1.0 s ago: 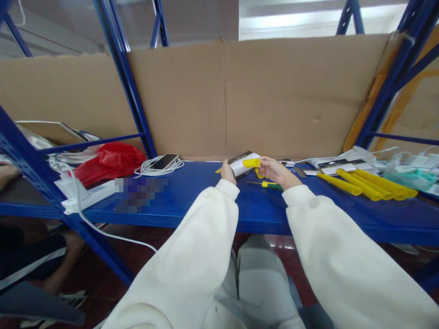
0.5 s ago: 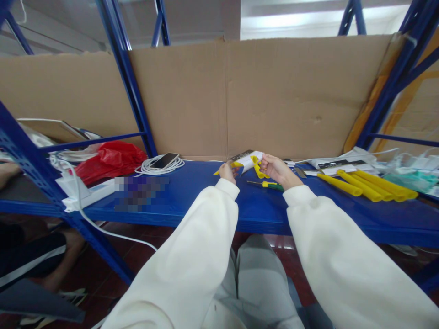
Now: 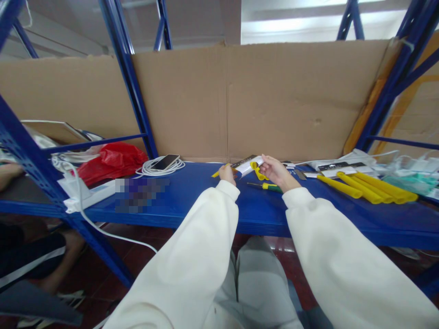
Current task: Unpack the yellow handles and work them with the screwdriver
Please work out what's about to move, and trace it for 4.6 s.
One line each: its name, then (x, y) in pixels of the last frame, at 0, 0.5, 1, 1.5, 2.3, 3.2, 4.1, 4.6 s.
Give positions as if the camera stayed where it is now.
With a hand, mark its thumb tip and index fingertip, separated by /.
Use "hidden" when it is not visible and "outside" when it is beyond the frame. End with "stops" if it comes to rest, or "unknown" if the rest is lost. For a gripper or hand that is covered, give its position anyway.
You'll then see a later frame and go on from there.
yellow plastic scraper handle: (230, 169) (233, 171) (239, 179) (243, 181) (245, 182) (243, 180) (243, 182) (241, 184)
black and white packaging sleeve: (249, 164) (274, 153) (280, 156) (283, 162) stops
left hand: (231, 164)/(231, 163) (230, 164)/(227, 162) (238, 167)/(237, 165) (243, 167)/(242, 166) (243, 170)/(245, 167) (243, 168)/(243, 165) (246, 169)/(245, 167) (245, 174)/(246, 170)
right hand: (258, 152)/(267, 161) (282, 149)/(287, 157) (294, 149)/(294, 152) (288, 157)/(294, 158) unknown

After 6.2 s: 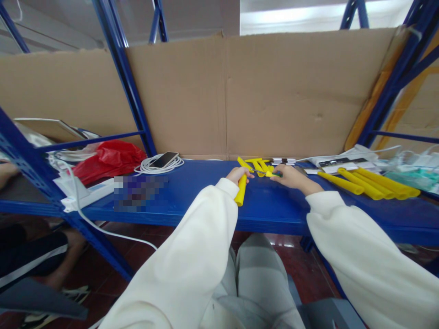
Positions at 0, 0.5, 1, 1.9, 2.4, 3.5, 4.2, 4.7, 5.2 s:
green and yellow screwdriver: (272, 175) (272, 174) (273, 171) (275, 171) (274, 171) (274, 173) (274, 173) (273, 171) (267, 167)
right hand: (270, 176)/(269, 174) (273, 175)/(272, 173) (273, 173)/(272, 170) (276, 173)/(275, 171) (274, 173)/(272, 170) (275, 175)/(273, 171) (274, 176)/(277, 174) (277, 174)/(275, 170) (271, 169)/(270, 164)

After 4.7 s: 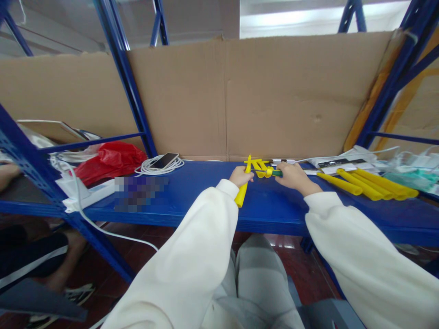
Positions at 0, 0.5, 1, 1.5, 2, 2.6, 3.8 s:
right hand: (277, 175)/(275, 170) (271, 170)/(270, 165) (270, 172)/(269, 164) (269, 173)/(269, 168) (269, 176)/(268, 170) (271, 177)/(268, 171) (268, 178)/(267, 174)

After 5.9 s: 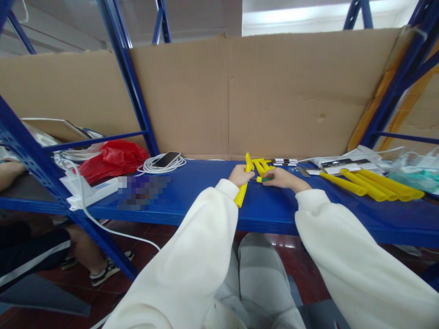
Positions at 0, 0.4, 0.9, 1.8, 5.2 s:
yellow plastic scraper handle: (244, 184) (246, 185) (247, 184) (246, 186) (235, 184)
left hand: (252, 174)/(253, 177) (259, 178)/(258, 180) (257, 179)/(256, 181) (255, 180)/(255, 182) (241, 173)/(237, 166)
right hand: (263, 182)/(261, 180) (260, 171)/(260, 170) (260, 172)/(261, 172) (268, 171)/(267, 172) (297, 175)/(295, 175)

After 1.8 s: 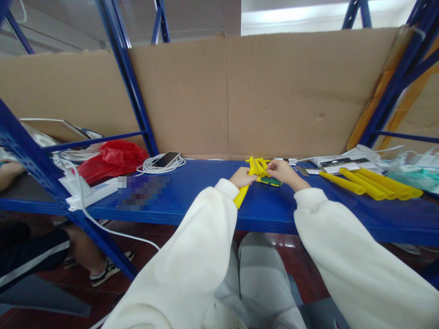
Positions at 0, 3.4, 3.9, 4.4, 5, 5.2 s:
yellow plastic scraper handle: (246, 186) (235, 183) stops
left hand: (254, 180)/(254, 181) (240, 172)/(236, 166) stops
right hand: (267, 170)/(266, 171) (296, 175)/(294, 174) (300, 173)/(293, 170) (294, 172)/(288, 170) (264, 182)/(265, 183) (266, 181)/(266, 181)

